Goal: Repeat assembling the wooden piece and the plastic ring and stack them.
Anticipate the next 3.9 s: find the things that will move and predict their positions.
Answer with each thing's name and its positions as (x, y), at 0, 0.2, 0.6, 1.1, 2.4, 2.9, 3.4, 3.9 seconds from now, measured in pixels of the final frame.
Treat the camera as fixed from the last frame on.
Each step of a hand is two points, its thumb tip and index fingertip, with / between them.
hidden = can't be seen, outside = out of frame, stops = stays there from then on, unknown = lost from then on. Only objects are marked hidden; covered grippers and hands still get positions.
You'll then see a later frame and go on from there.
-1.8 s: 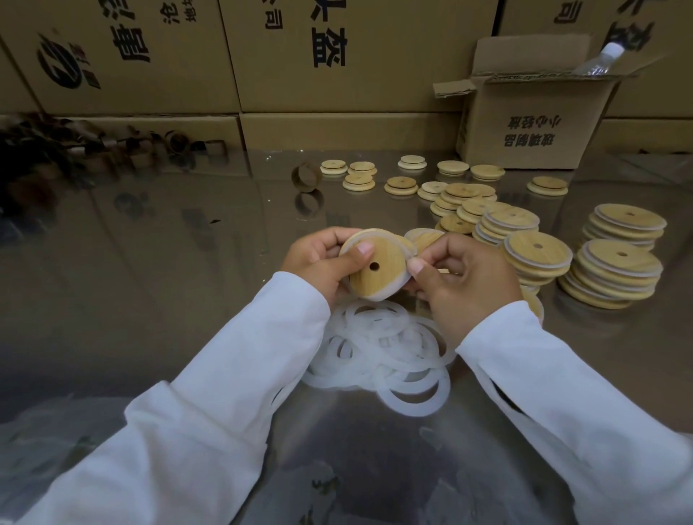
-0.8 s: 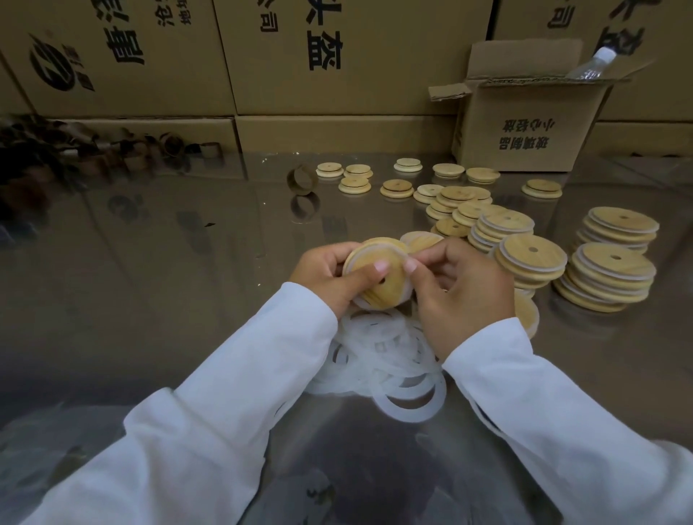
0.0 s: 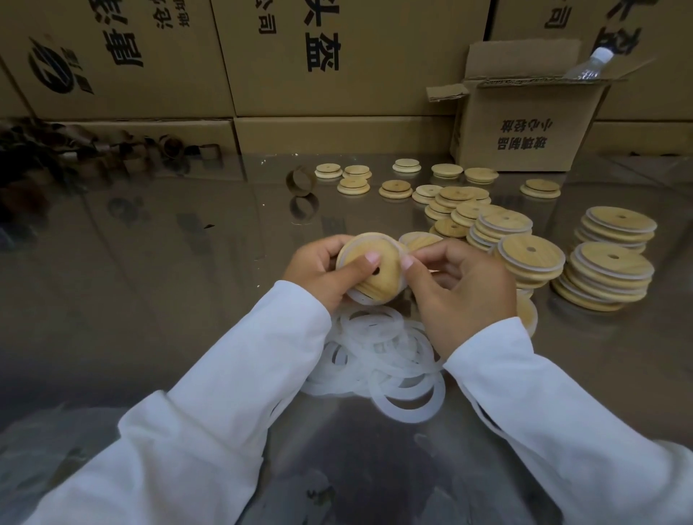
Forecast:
left hand: (375, 256)/(379, 251) (373, 259)/(380, 254) (366, 251)/(373, 244) (366, 246)/(372, 238) (363, 249)/(372, 245) (358, 244)/(374, 244) (365, 243)/(369, 239) (379, 265)/(383, 250)
right hand: (402, 255)/(401, 261) (408, 257)/(407, 267) (397, 259)/(398, 265) (399, 259)/(400, 272) (396, 262)/(398, 269) (393, 263)/(392, 270) (395, 267)/(393, 277) (415, 254)/(417, 265)

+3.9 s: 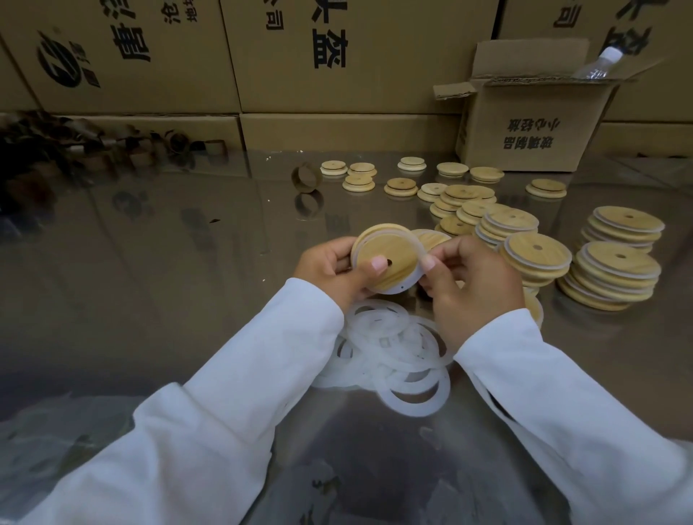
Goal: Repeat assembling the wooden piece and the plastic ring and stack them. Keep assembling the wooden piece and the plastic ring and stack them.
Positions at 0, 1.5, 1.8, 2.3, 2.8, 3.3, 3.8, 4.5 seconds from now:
round wooden lid with hole: (386, 259) (319, 266) (322, 271) (322, 272) (320, 265) stops
translucent white plastic ring: (390, 261) (320, 265) (322, 270) (322, 270) (324, 263) stops
round wooden lid with hole: (478, 208) (478, 208) (478, 208) (478, 208) (478, 208) (478, 208) (474, 207) (386, 254)
left hand: (386, 260)/(390, 245) (311, 250)/(301, 248) (318, 242)/(316, 233) (339, 266)/(329, 243) (353, 273)/(329, 224) (337, 240)/(336, 218) (337, 231)/(340, 212) (382, 235)/(385, 225)
right hand: (422, 250)/(424, 260) (408, 269)/(402, 262) (407, 271)/(399, 263) (404, 274)/(398, 269) (433, 250)/(427, 242) (495, 186)/(499, 179) (465, 209)/(482, 196) (378, 299)/(391, 209)

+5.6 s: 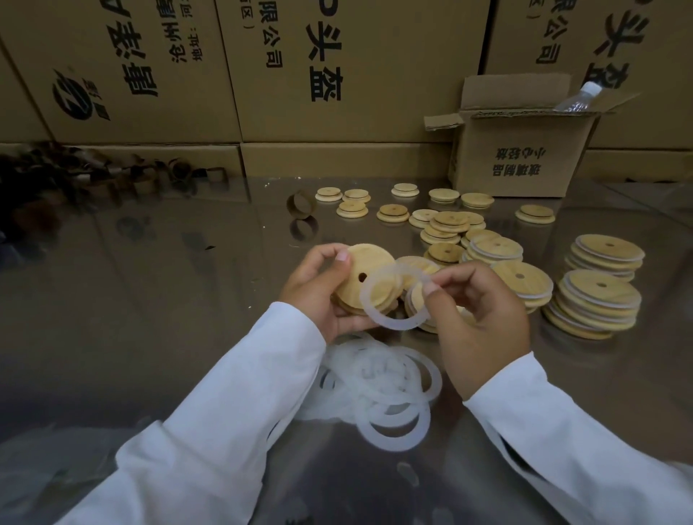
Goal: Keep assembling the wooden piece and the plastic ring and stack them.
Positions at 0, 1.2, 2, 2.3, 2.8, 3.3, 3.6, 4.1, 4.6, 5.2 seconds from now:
round wooden lid with hole: (364, 279) (390, 295) (389, 292) (383, 284) (395, 280) (383, 297) (379, 285) (384, 288) (385, 305) (385, 297)
translucent white plastic ring: (397, 297) (394, 293) (392, 285) (385, 279) (397, 274) (384, 295) (383, 287) (385, 287) (386, 305) (385, 296)
left hand: (350, 255)/(361, 258) (378, 268)/(398, 263) (374, 267)/(389, 271) (362, 261)/(381, 262) (381, 273)/(389, 262) (396, 289)/(393, 278) (387, 280)/(387, 265) (388, 282)/(385, 265) (392, 298)/(393, 287) (385, 289)/(386, 276)
right hand: (424, 286)/(426, 285) (420, 277)/(421, 288) (423, 276)/(421, 283) (415, 274)/(415, 281) (425, 271)/(425, 277) (411, 281)/(413, 286) stops

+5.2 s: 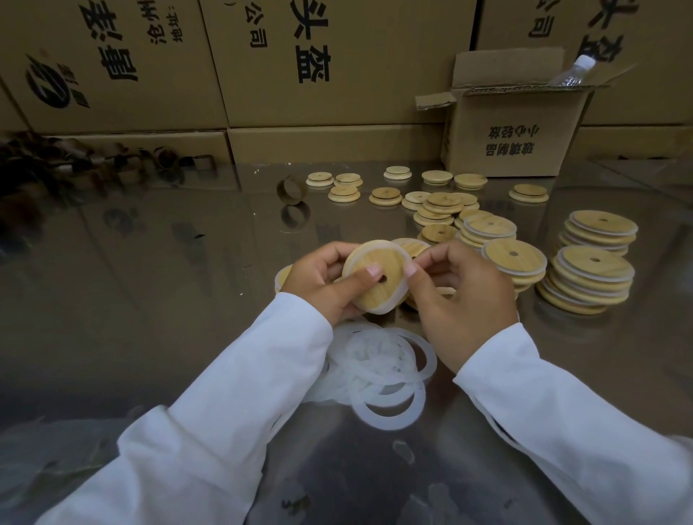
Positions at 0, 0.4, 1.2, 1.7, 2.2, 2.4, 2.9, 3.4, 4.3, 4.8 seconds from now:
round wooden lid with hole: (377, 276) (370, 290) (380, 291) (379, 288) (377, 295) (374, 293) (370, 283) (370, 282) (366, 273) (367, 273)
translucent white plastic ring: (378, 277) (373, 291) (381, 291) (381, 288) (377, 296) (376, 295) (370, 285) (372, 284) (369, 276) (369, 275)
left hand: (378, 270)/(379, 257) (381, 275)/(382, 271) (382, 282)/(377, 268) (377, 277)/(373, 265) (384, 278)/(383, 269) (376, 277)/(379, 267) (374, 267)/(374, 261) (373, 269)/(371, 259) (375, 260)/(364, 250) (365, 258)/(364, 250)
right hand: (404, 260)/(410, 265) (403, 273)/(408, 278) (402, 267)/(408, 275) (410, 265)/(407, 271) (398, 268)/(405, 276) (404, 271)/(408, 281) (392, 269)/(404, 273) (403, 268)/(407, 275) (400, 269)/(402, 276) (402, 265)/(402, 271)

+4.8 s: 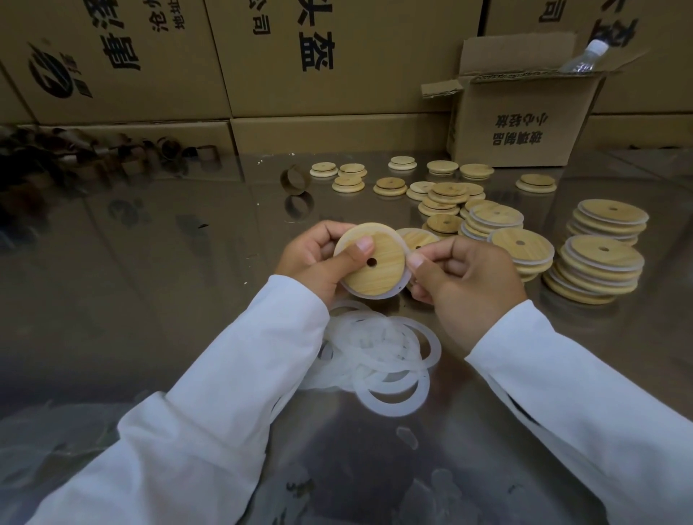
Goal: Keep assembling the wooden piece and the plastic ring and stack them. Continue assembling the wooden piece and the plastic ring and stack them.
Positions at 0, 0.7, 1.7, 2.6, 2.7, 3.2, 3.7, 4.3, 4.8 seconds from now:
round wooden lid with hole: (371, 261) (278, 248) (300, 256) stops
translucent white plastic ring: (374, 262) (279, 248) (301, 256) stops
darker round wooden lid with hole: (444, 225) (444, 225) (444, 225) (366, 197) (361, 228) (335, 236) (345, 254) (382, 283) (381, 276)
translucent white plastic ring: hidden hidden hidden hidden hidden hidden (410, 351) (386, 275) (385, 272)
left hand: (370, 246)/(369, 238) (267, 223)/(257, 221) (291, 215)/(294, 211) (301, 190)/(317, 209) (316, 190)/(334, 221) (323, 216)/(331, 224) (338, 222)/(357, 232) (381, 239)/(400, 259) (383, 250)/(402, 245)
right hand: (407, 253)/(406, 259) (403, 256)/(402, 247) (472, 192)/(476, 186) (353, 228)/(364, 149) (347, 266)/(352, 175) (396, 277)/(394, 279) (392, 323)/(392, 320) (411, 246)/(408, 251) (401, 252)/(403, 254)

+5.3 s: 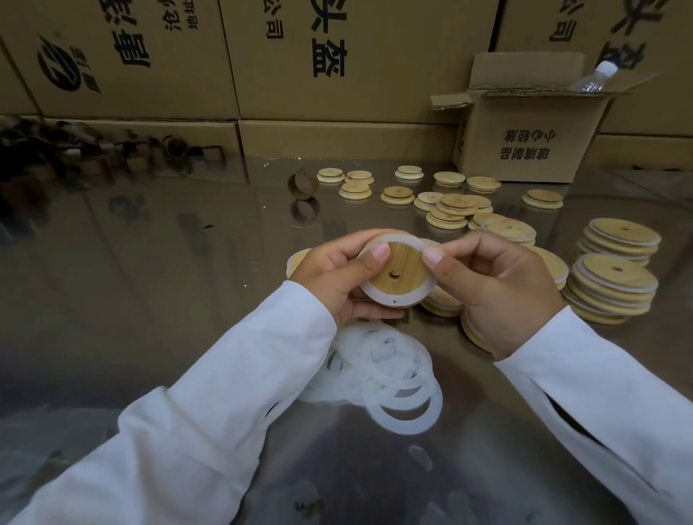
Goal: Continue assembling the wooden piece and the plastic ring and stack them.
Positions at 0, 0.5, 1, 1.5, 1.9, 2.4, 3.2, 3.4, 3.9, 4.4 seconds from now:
darker round wooden lid with hole: (395, 272) (393, 261) (393, 256) (403, 289) (401, 284) (402, 282) (403, 289) (401, 285) (395, 268) (405, 263)
translucent white plastic ring: (397, 270) (396, 262) (393, 254) (399, 271) (400, 277) (403, 280) (404, 283) (401, 280) (397, 267) (406, 259)
left hand: (396, 248)/(412, 241) (380, 240)/(407, 232) (385, 242)/(401, 226) (399, 272)/(403, 259) (394, 269)/(399, 261) (394, 257)/(403, 255) (388, 247)/(406, 258) (386, 248)/(404, 262) (381, 245)/(395, 244) (388, 250)/(395, 244)
right hand: (418, 250)/(426, 261) (435, 255)/(427, 251) (416, 264)/(424, 258) (420, 265)/(426, 264) (424, 270)/(427, 275) (424, 265)/(429, 272) (426, 262)/(426, 272) (425, 260)/(425, 268) (428, 256)/(428, 263) (437, 252)/(435, 256)

